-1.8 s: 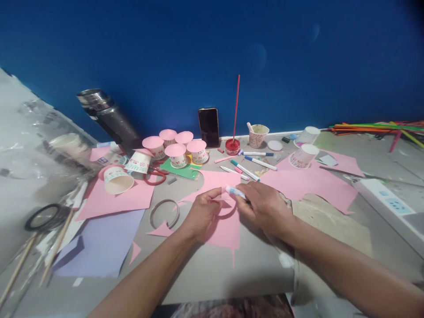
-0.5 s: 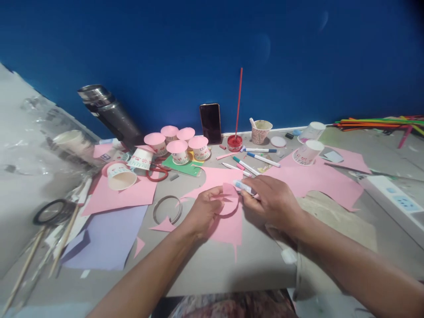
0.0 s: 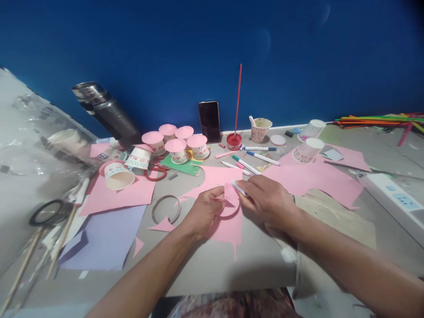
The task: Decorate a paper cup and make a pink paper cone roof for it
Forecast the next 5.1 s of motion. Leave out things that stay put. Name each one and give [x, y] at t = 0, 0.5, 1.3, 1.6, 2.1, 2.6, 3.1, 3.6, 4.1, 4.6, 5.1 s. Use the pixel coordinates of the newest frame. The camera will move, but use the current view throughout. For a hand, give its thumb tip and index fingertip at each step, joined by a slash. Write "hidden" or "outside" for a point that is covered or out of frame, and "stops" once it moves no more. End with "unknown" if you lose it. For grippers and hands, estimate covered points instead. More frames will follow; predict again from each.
pink paper circle cone: [229, 199] [228, 199] [224, 196] [223, 196] [220, 192] [225, 194] [231, 196] [231, 200] [231, 203] [230, 206] [234, 213]
white and blue glue tube: [240, 189] [238, 191] [250, 171] [251, 165] [265, 182] [250, 199] [252, 195] [253, 197] [252, 199] [252, 200] [250, 196]
left hand: [231, 209]/[239, 190] [231, 208]/[237, 188] [227, 202]/[226, 186] [225, 191]/[225, 183] [212, 181]/[219, 181] [220, 181]/[225, 182] [226, 189]/[219, 194] [230, 194]/[223, 185] [230, 195]/[224, 196] [227, 197]/[221, 199] [232, 204]/[226, 200]
right hand: [241, 190]/[239, 189] [240, 194]/[238, 193] [251, 174]/[249, 171] [259, 167]/[260, 166] [256, 163]/[259, 174] [234, 191]/[243, 197] [240, 188]/[244, 193] [241, 191]/[243, 197] [240, 194]/[242, 198] [238, 196]/[239, 198] [242, 198]/[241, 202]

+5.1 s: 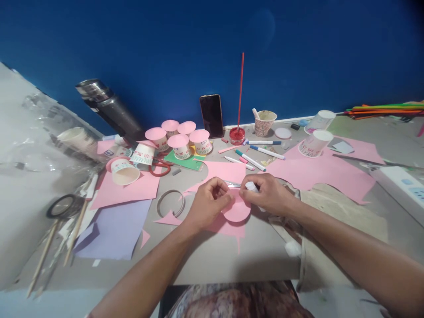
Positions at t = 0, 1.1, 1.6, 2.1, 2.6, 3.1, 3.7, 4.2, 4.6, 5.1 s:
pink paper circle cone: [237, 207] [234, 205] [233, 201] [232, 195] [237, 194] [243, 205] [235, 192] stops
white and blue glue tube: [253, 190] [253, 193] [255, 191] [257, 194] [262, 196] [269, 198] [259, 175] [252, 180] [252, 183] [247, 191]
left hand: [235, 198]/[229, 195] [237, 196]/[233, 197] [229, 184]/[241, 184] [230, 185]/[237, 182] [230, 186]/[228, 175] [240, 198]/[236, 201] [238, 189]/[233, 198] [240, 192]/[235, 196] [238, 194]/[242, 193] [239, 196]/[241, 194]
right hand: [244, 192]/[244, 197] [243, 192]/[241, 195] [244, 188]/[243, 191] [241, 187]/[243, 193] [243, 193]/[248, 196] [250, 203]/[253, 205] [254, 167]/[254, 172] [245, 183]/[245, 180] [242, 189]/[240, 184] [242, 195]/[236, 193]

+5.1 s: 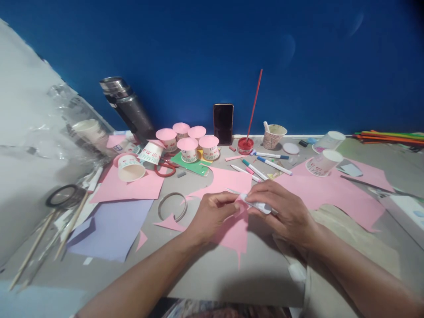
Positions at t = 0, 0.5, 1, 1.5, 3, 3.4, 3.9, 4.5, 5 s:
pink paper circle cone: [240, 205] [240, 207] [240, 207] [244, 205] [245, 214] [244, 210] [246, 207] [238, 195] [227, 189]
white and blue glue tube: [257, 204] [257, 205] [257, 204] [278, 187] [274, 212] [274, 211] [276, 206] [285, 176] [305, 145]
left hand: [246, 207]/[248, 205] [246, 208]/[249, 208] [247, 206]/[246, 211] [247, 201]/[237, 207] [256, 221]/[249, 219] [254, 222]/[250, 213] [241, 198]/[236, 208] [232, 190]/[227, 194] [236, 197]/[232, 192]
right hand: [251, 208]/[245, 204] [249, 209]/[246, 204] [249, 208]/[246, 203] [266, 182]/[266, 185] [256, 216]/[257, 216] [253, 213]/[256, 213] [256, 208]/[259, 207] [281, 172]/[274, 172] [307, 149]/[304, 144]

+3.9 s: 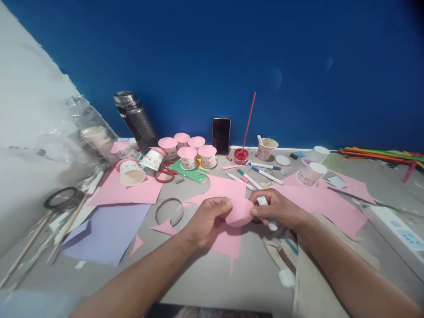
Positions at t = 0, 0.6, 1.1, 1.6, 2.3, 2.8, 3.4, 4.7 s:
pink paper circle cone: [239, 212] [232, 201] [223, 194] [230, 197] [227, 193] [227, 197] [226, 206] [227, 207]
white and blue glue tube: [267, 212] [274, 184] [292, 157] [296, 159] [249, 190] [243, 207] [238, 206] [233, 205]
left hand: [234, 203]/[230, 213] [227, 196]/[223, 199] [230, 203]/[227, 198] [216, 206]/[230, 202] [221, 193]/[225, 193] [221, 195]/[223, 196] [224, 199]/[227, 189] [228, 195]/[229, 188]
right hand: [249, 213]/[252, 212] [270, 180]/[265, 181] [294, 161]/[292, 156] [287, 166]/[286, 159] [251, 197]/[246, 195] [242, 211]/[234, 199] [237, 210]/[233, 200] [235, 208]/[236, 206]

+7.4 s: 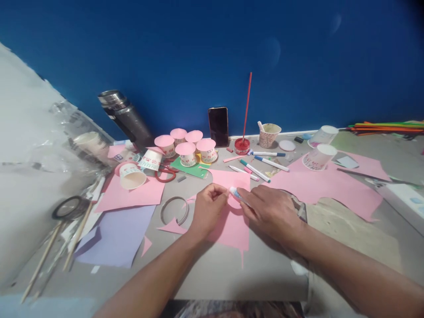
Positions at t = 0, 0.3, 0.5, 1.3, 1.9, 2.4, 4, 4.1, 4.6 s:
white and blue glue tube: [237, 194] [233, 196] [235, 196] [235, 194] [239, 195] [240, 196] [330, 132] [365, 119] [411, 118]
left hand: [230, 193]/[228, 194] [227, 193]/[227, 203] [228, 192]/[227, 205] [229, 190]/[226, 207] [228, 189]/[229, 198] [231, 191]/[226, 208] unknown
right hand: [244, 198]/[239, 195] [243, 204]/[235, 197] [244, 201]/[238, 197] [243, 200]/[237, 195] [242, 198]/[239, 193] [240, 198]/[239, 192] [340, 127]/[321, 136] [377, 119]/[360, 127] [421, 118]/[398, 129]

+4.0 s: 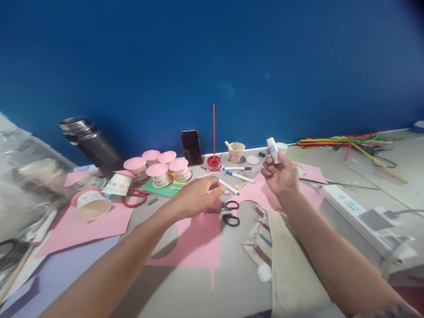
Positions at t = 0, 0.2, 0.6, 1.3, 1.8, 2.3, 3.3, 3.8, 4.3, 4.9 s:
white and blue glue tube: [273, 150] [291, 141] [321, 139] hidden hidden [234, 169] [240, 188] [239, 193] [242, 190] [240, 190]
white patterned paper cup: [274, 169] [274, 169] [277, 167] [219, 179] [225, 177] [211, 193] [214, 204] [215, 206] [213, 206] [211, 204]
right hand: [277, 147]/[269, 153] [296, 142]/[291, 147] [325, 139]/[317, 146] [233, 169]/[236, 178] [230, 174]/[235, 181] [238, 173]/[238, 174] [240, 189]/[237, 190] [239, 193]/[235, 196] [242, 187]/[239, 192] [241, 187]/[238, 190]

